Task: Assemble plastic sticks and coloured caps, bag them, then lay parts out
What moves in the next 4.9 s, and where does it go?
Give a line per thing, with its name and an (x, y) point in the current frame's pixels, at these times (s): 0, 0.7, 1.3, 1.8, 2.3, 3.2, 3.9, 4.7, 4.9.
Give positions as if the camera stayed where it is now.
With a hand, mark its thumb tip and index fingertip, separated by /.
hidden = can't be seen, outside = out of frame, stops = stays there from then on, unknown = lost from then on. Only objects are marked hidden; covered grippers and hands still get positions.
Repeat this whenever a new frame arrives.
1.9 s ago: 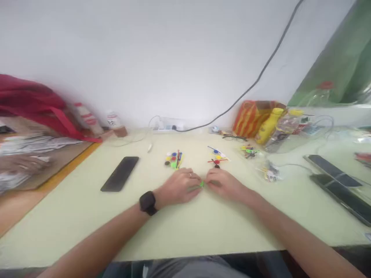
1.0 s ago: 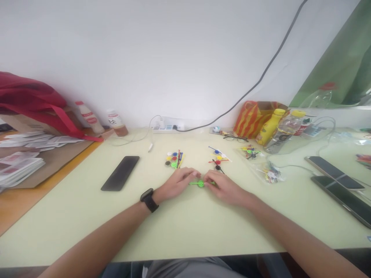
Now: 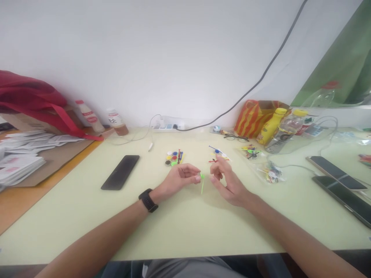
right hand: (214, 179)/(213, 158) (205, 181)/(207, 179) (213, 177)/(218, 193) (204, 181)/(207, 180) (212, 178)/(213, 186) (212, 177)/(211, 161) (207, 180)/(207, 178) (205, 182)/(211, 185) (205, 183)/(209, 184)

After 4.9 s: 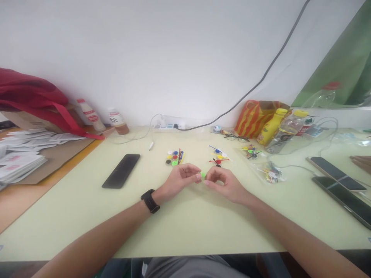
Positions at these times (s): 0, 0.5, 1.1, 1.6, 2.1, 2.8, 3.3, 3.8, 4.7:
blue plastic spinner arrow with cap: (217, 151) (217, 151) (217, 151) (217, 151) (217, 151) (217, 151) (217, 151) (217, 151) (208, 162)
yellow plastic spinner arrow with cap: (219, 157) (219, 157) (219, 157) (219, 157) (219, 157) (219, 157) (219, 157) (219, 157) (211, 169)
red plastic spinner arrow with cap: (218, 161) (218, 161) (218, 161) (218, 161) (218, 161) (218, 161) (218, 161) (218, 161) (215, 173)
black plastic spinner arrow with cap: (219, 165) (219, 165) (219, 165) (219, 165) (219, 165) (219, 165) (219, 165) (219, 165) (219, 173)
left hand: (202, 178)/(201, 174) (201, 175)/(199, 171) (202, 177)/(200, 173) (202, 178)/(200, 173) (202, 178)/(200, 173) (202, 178)/(200, 173) (202, 179)/(201, 174) (203, 180)/(198, 177) (192, 184)/(202, 169)
right hand: (205, 183)/(209, 184) (214, 164)/(211, 163) (204, 180)/(206, 172) (210, 175)/(209, 179) (205, 179)/(210, 178) (212, 171)/(225, 190) (204, 180)/(208, 177) (219, 188)/(225, 187) (213, 175)/(206, 168)

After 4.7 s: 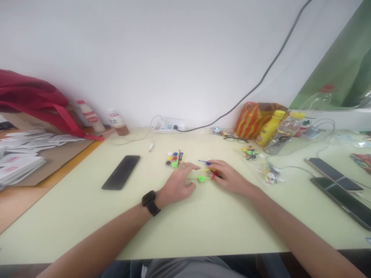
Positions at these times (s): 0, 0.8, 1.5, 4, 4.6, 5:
green plastic spinner arrow with cap: (201, 179) (196, 186) stops
blue plastic spinner arrow with cap: (208, 163) (198, 176) stops
yellow plastic spinner arrow with cap: (211, 170) (203, 181) stops
red plastic spinner arrow with cap: (214, 174) (211, 178) (211, 188) stops
black plastic spinner arrow with cap: (219, 175) (217, 176) (218, 186) stops
small clear plastic bag: hidden hidden hidden (227, 141) (201, 136) (198, 138)
left hand: (192, 185)/(202, 170) (205, 192)/(206, 175) (205, 191)/(207, 175) (173, 177)/(174, 145) (193, 124)/(187, 133) (183, 137)/(179, 138)
right hand: (213, 177)/(206, 169) (210, 179)/(206, 171) (219, 168)/(216, 168) (226, 127)/(223, 127) (210, 135)/(207, 118) (216, 136)/(212, 127)

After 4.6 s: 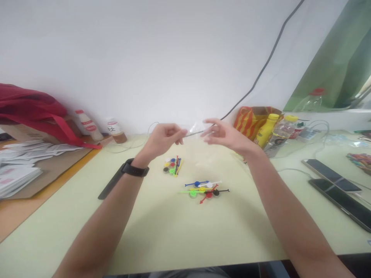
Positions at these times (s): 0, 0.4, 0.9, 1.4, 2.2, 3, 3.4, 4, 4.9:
small clear plastic bag: (197, 142) (195, 144) (197, 147) (196, 147) (188, 150) (190, 160) (195, 167) (194, 161) (195, 147)
left hand: (189, 131)/(184, 140) (180, 144)/(177, 145) (183, 142)/(181, 145) (184, 143)/(181, 141) (178, 138)/(195, 142) (191, 157)/(204, 152) (203, 163)/(215, 158) (196, 159)/(207, 154) (200, 153)/(199, 130)
right hand: (205, 141)/(202, 125) (212, 141)/(209, 133) (212, 138)/(210, 128) (207, 134)/(208, 133) (197, 145)/(196, 145) (198, 158)/(191, 159) (203, 179)/(193, 174) (206, 167)/(189, 156) (204, 132)/(193, 145)

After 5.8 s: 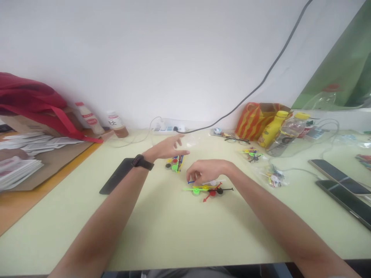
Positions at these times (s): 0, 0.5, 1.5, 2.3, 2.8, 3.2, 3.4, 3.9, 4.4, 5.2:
blue plastic spinner arrow with cap: (194, 181) (207, 160) (196, 157) (185, 158) (185, 158) (189, 157) (191, 157) (192, 158) (192, 157) (188, 146)
white plastic spinner arrow with cap: (213, 183) (213, 183) (213, 183) (210, 175) (217, 132) (207, 140) (202, 147) (199, 147) (198, 153) (200, 147)
small clear plastic bag: (191, 144) (192, 150) (197, 152) (194, 154) (194, 153) (197, 151) (197, 151) (197, 150) (197, 150) (196, 138)
left hand: (187, 154)/(186, 137) (186, 151)/(188, 144) (198, 155)/(204, 154) (195, 153)/(201, 151) (194, 152)/(202, 150) (199, 152)/(207, 149) (200, 151)/(208, 147) (202, 152)/(209, 149) (202, 151)/(209, 145) (193, 136)/(193, 141)
right hand: (195, 187)/(190, 185) (207, 157)/(206, 159) (211, 140)/(212, 144) (220, 180)/(219, 177) (227, 131)/(224, 134) (213, 139)/(212, 139) (209, 141)/(207, 142) (204, 143)/(207, 143) (209, 135)/(206, 145) (213, 155)/(214, 156)

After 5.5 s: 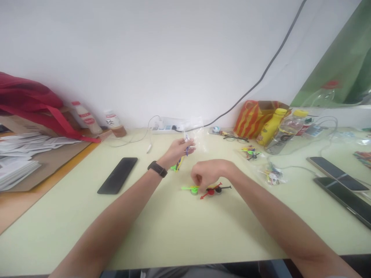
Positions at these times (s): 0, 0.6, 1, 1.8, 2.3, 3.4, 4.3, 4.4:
green plastic spinner arrow with cap: (194, 190) (202, 139) (217, 115) (210, 130) (206, 154) (205, 166) stops
blue plastic spinner arrow with cap: (188, 147) (193, 147) (196, 151) (198, 152) (198, 153) (199, 163) stops
yellow plastic spinner arrow with cap: (202, 186) (206, 146) (214, 122) (205, 153) (204, 158) (203, 168) stops
red plastic spinner arrow with cap: (210, 192) (210, 192) (210, 192) (210, 192) (210, 192) (210, 192) (207, 151) (209, 144)
small clear plastic bag: (195, 137) (198, 142) (201, 144) (203, 144) (203, 146) (204, 161) stops
left hand: (195, 140)/(194, 143) (201, 153)/(198, 150) (206, 158)/(202, 153) (208, 158)/(202, 155) (208, 162)/(202, 156) (208, 174)/(205, 160) (207, 173)/(205, 164) (206, 171)/(205, 165)
right hand: (201, 196)/(203, 188) (204, 149)/(207, 147) (212, 120)/(217, 122) (213, 136)/(210, 125) (213, 139)/(210, 138) (220, 186)/(219, 188) (219, 150)/(212, 153) (219, 141)/(213, 144)

